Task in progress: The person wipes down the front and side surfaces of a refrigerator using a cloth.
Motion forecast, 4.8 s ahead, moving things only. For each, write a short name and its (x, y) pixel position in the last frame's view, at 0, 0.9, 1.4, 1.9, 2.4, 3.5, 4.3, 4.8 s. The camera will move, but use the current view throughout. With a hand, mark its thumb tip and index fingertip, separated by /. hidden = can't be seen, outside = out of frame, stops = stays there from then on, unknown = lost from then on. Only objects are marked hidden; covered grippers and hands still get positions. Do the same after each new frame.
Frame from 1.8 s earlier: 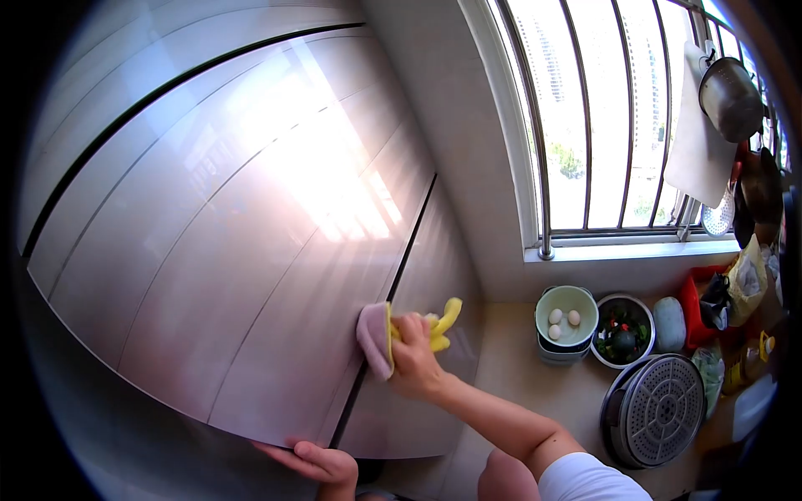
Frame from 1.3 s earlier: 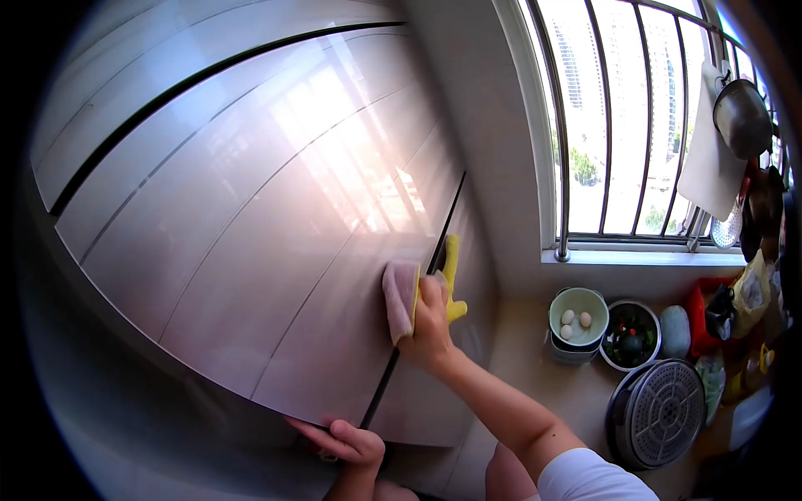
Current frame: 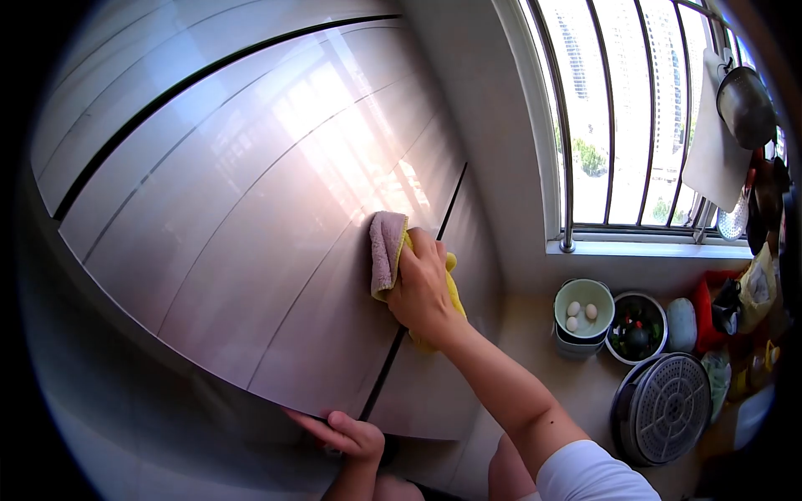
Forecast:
yellow and pink cleaning cloth: (395, 257) (461, 316) (343, 233) (192, 201) (230, 113) (147, 218) (149, 264) (150, 195)
left hand: (330, 419)/(282, 401) (330, 415)/(281, 399) (332, 415)/(282, 404) (340, 413)/(290, 395) (341, 410)/(293, 393) (347, 406)/(300, 388) stops
right hand: (389, 276)/(384, 256) (457, 327)/(463, 291) (333, 294)/(313, 263) (211, 235)/(155, 211) (213, 174)/(175, 134) (175, 261)/(118, 226) (176, 311)/(121, 292) (171, 258)/(123, 228)

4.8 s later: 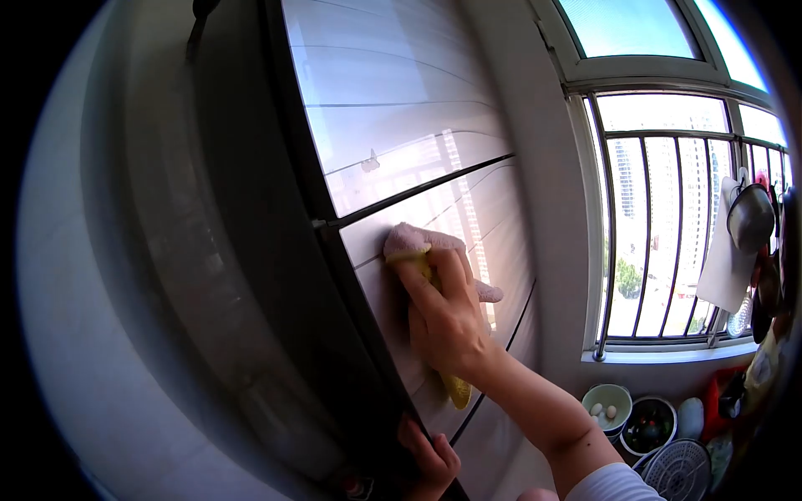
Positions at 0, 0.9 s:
yellow and pink cleaning cloth: (420, 250) (461, 214)
right hand: (409, 294)/(391, 260) (453, 236)/(440, 197)

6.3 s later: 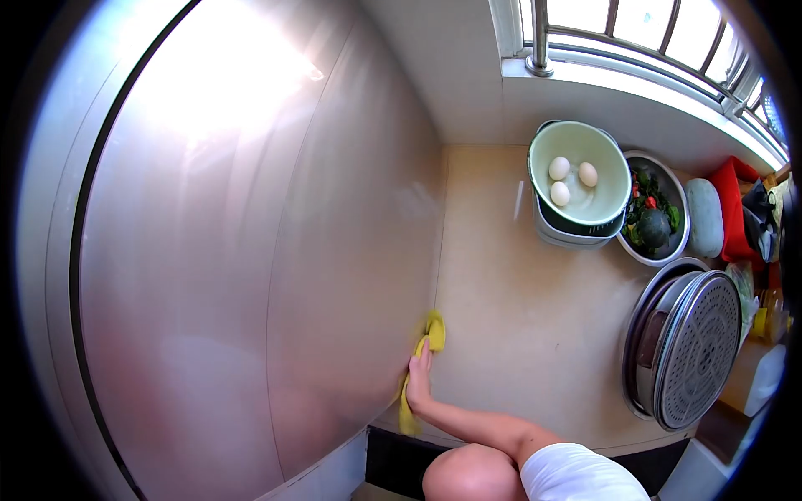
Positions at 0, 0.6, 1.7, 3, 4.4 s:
yellow and pink cleaning cloth: (426, 351) (259, 218) (387, 367) (401, 392) (403, 398)
right hand: (415, 352)/(427, 337) (252, 322)/(224, 241) (372, 394)/(378, 361) (394, 407)/(398, 390) (398, 401)/(409, 395)

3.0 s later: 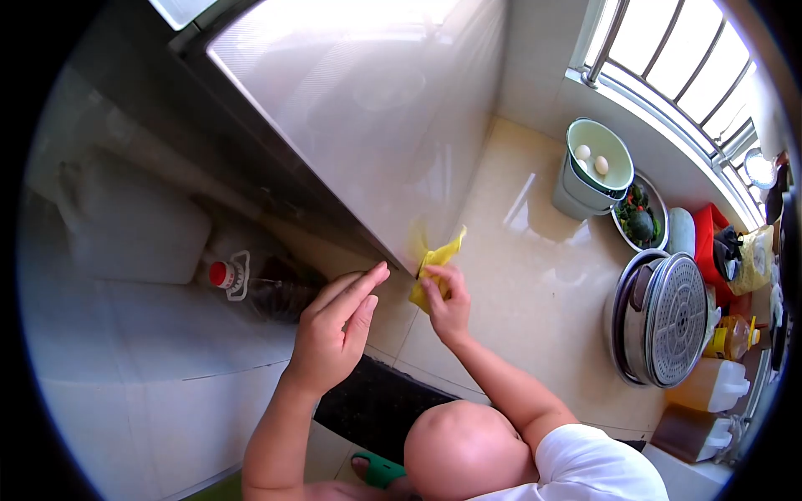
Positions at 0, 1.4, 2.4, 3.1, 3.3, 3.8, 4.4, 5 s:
yellow and pink cleaning cloth: (435, 266) (431, 277) (362, 321) (372, 235) (402, 278) (365, 233) (362, 246) (408, 281)
left hand: (373, 300)/(381, 265) (371, 288)/(377, 261) (381, 326)/(337, 264) (397, 258)/(392, 231) (418, 298)/(407, 272) (421, 267)/(388, 236) (429, 280)/(384, 242) (404, 270)/(420, 263)
right hand: (419, 285)/(434, 260) (426, 279)/(438, 276) (468, 280)/(473, 232) (413, 272)/(403, 162) (405, 277)/(401, 165) (407, 265)/(414, 171) (394, 280)/(418, 183) (402, 275)/(423, 180)

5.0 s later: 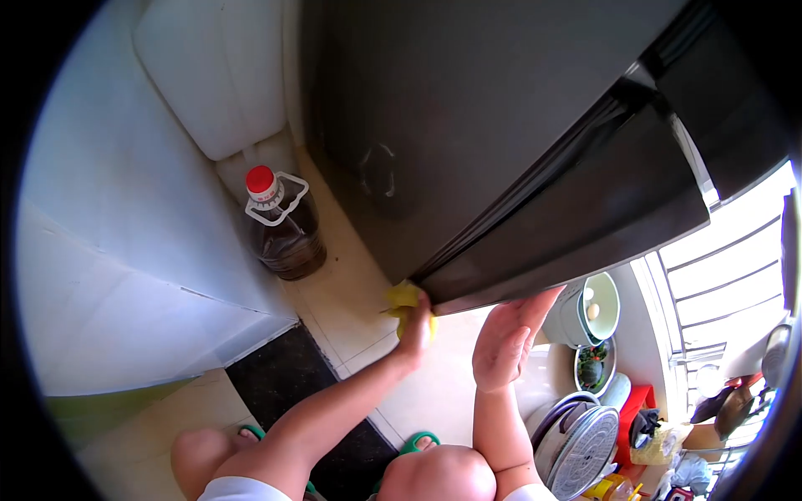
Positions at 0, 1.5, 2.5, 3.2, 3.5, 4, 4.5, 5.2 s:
yellow and pink cleaning cloth: (407, 308) (475, 109) (579, 366) (686, 189) (684, 202) (696, 190) (691, 195) (690, 157)
left hand: (414, 298)/(424, 299) (548, 216)/(544, 156) (555, 424)/(601, 376) (622, 256)/(641, 157) (620, 256)/(633, 154) unknown
right hand: (522, 331)/(561, 271) (509, 334)/(550, 273) (548, 409)/(594, 344) (667, 200)/(682, 184) (666, 207)/(684, 192) (667, 213)/(696, 186) (669, 212)/(694, 187) (684, 152)/(689, 143)

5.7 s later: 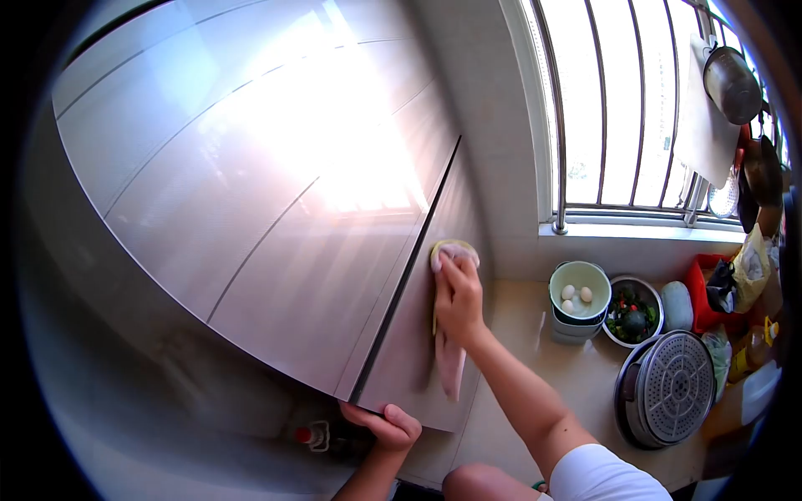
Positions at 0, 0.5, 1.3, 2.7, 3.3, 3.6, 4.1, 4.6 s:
yellow and pink cleaning cloth: (452, 269) (394, 260) (409, 225) (303, 237) (277, 298) (189, 166) (306, 82) (233, 73)
left hand: (391, 406)/(339, 395) (351, 404)/(262, 388) (323, 364)/(248, 349) (329, 400)/(264, 352) (246, 433)/(254, 340) (245, 444)/(243, 369) (301, 423)/(264, 356) (58, 148)/(92, 164)
right hand: (441, 271)/(439, 255) (378, 274)/(371, 254) (396, 236)/(391, 225) (315, 304)/(288, 270) (291, 349)/(257, 342) (153, 281)/(147, 227) (290, 110)/(284, 78) (181, 115)/(195, 75)

